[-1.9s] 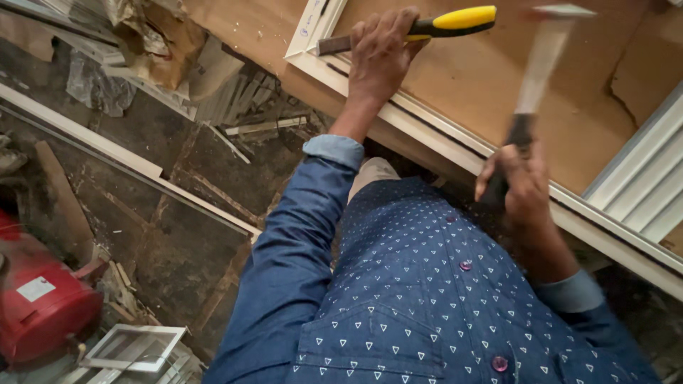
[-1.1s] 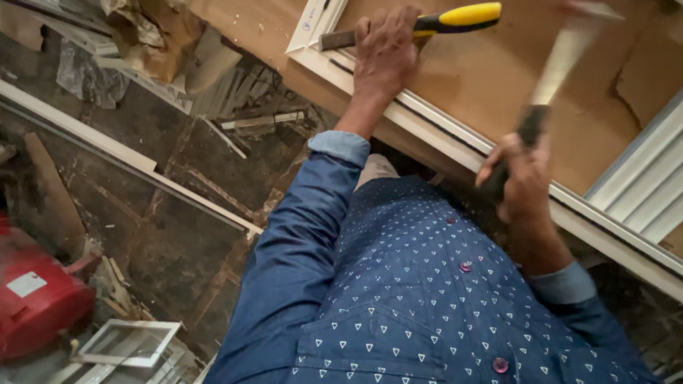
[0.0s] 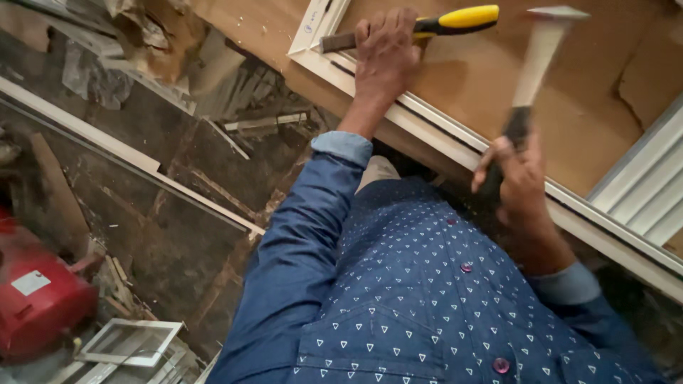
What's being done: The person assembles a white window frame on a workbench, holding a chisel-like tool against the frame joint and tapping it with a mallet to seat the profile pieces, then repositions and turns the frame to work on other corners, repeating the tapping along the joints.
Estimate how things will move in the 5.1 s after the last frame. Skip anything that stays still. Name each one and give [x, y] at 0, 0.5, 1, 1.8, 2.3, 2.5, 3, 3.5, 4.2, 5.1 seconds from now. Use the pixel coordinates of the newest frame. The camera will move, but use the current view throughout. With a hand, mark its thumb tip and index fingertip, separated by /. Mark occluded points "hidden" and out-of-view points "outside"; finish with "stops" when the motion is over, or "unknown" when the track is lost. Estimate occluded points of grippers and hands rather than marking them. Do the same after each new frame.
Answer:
chisel with yellow and black handle: [410, 31] [403, 32] [396, 25] [393, 11] [404, 15] [412, 19] [421, 27] [422, 32] [416, 44] [394, 36]
small mallet with red tip and black grip: [523, 105] [518, 106] [488, 95] [488, 69] [513, 73] [527, 77] [549, 93] [552, 100] [527, 113] [500, 100]
left hand: [416, 42]/[411, 21] [412, 45]/[405, 21] [414, 41]/[403, 17] [418, 26]/[406, 7] [431, 36]/outside [438, 40]/outside [433, 47]/[452, 14] [445, 56]/[457, 22] [439, 66]/[448, 27] [420, 44]/[430, 13]
right hand: [501, 143]/[511, 123] [505, 143]/[508, 121] [471, 130]/[480, 107] [484, 96]/[483, 88] [509, 86]/[510, 79] [527, 78]/[531, 73] [552, 109]/[556, 102] [578, 142]/[578, 128] [514, 169]/[555, 141] [496, 141]/[499, 118]

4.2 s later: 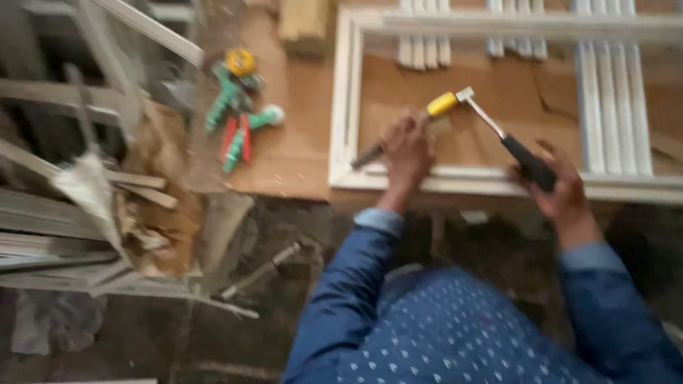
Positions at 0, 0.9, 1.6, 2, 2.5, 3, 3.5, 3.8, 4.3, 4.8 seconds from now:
chisel with yellow and black handle: [404, 132] [389, 133] [380, 135] [387, 136] [379, 138] stops
small mallet with red tip and black grip: [506, 138] [482, 140] [471, 140] [471, 140] [471, 140] [471, 140] [506, 126] [499, 132] [485, 144] [486, 142]
left hand: [429, 138]/[423, 112] [409, 131]/[407, 110] [400, 133]/[391, 119] [407, 133]/[401, 118] [403, 135]/[392, 127] [409, 135]/[396, 127] [406, 134]/[389, 124] stops
right hand: [528, 175]/[537, 144] [501, 164]/[487, 151] [489, 166]/[474, 149] [489, 168]/[473, 149] [489, 169]/[473, 150] [490, 169]/[473, 151] [519, 153]/[506, 150] [515, 157]/[502, 153] [506, 167]/[494, 159] [509, 164]/[493, 160]

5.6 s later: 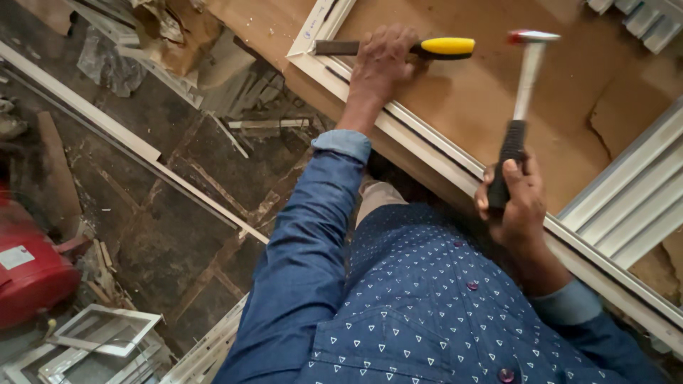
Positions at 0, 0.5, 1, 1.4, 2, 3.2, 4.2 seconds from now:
small mallet with red tip and black grip: [519, 119] [521, 114] [517, 113] [514, 115] [505, 134] [538, 133] [529, 114]
left hand: [426, 62]/[413, 43] [428, 57]/[418, 38] [432, 60]/[427, 34] [431, 56]/[423, 31] [434, 56]/[420, 37] [433, 56]/[418, 39] [424, 52]/[410, 36]
right hand: [508, 162]/[506, 147] [504, 154]/[507, 139] [499, 156]/[507, 133] [501, 160]/[507, 134] [503, 181]/[503, 163] [519, 172]/[515, 165] [517, 157]/[525, 130]

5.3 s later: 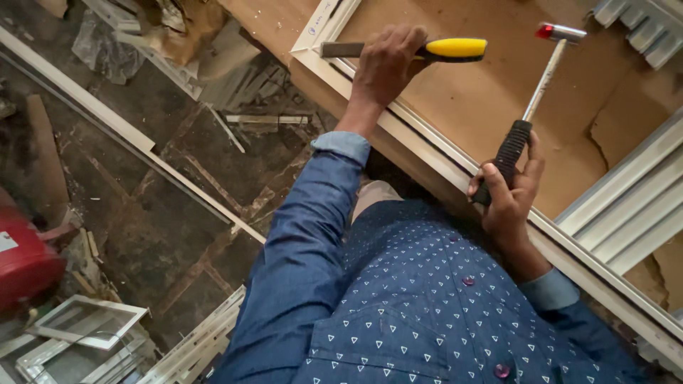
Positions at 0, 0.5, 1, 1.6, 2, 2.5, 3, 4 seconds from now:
chisel with yellow and black handle: [403, 49] [402, 44] [402, 42] [396, 41] [400, 43] [404, 37] [400, 43] [426, 67]
small mallet with red tip and black grip: [525, 121] [519, 120] [555, 130] [533, 129] [531, 119] [493, 106] [492, 98] [539, 119]
left hand: [431, 56]/[421, 41] [431, 52]/[422, 31] [433, 50]/[419, 31] [430, 45]/[413, 30] [422, 48]/[420, 24] [420, 49]/[427, 28] [414, 60]/[426, 52] [428, 92]/[443, 89]
right hand: [488, 166]/[527, 132] [486, 167]/[521, 131] [509, 176]/[550, 142] [496, 176]/[535, 140] [500, 164]/[536, 134] [481, 150]/[497, 113] [481, 143]/[494, 116] [514, 166]/[521, 160]

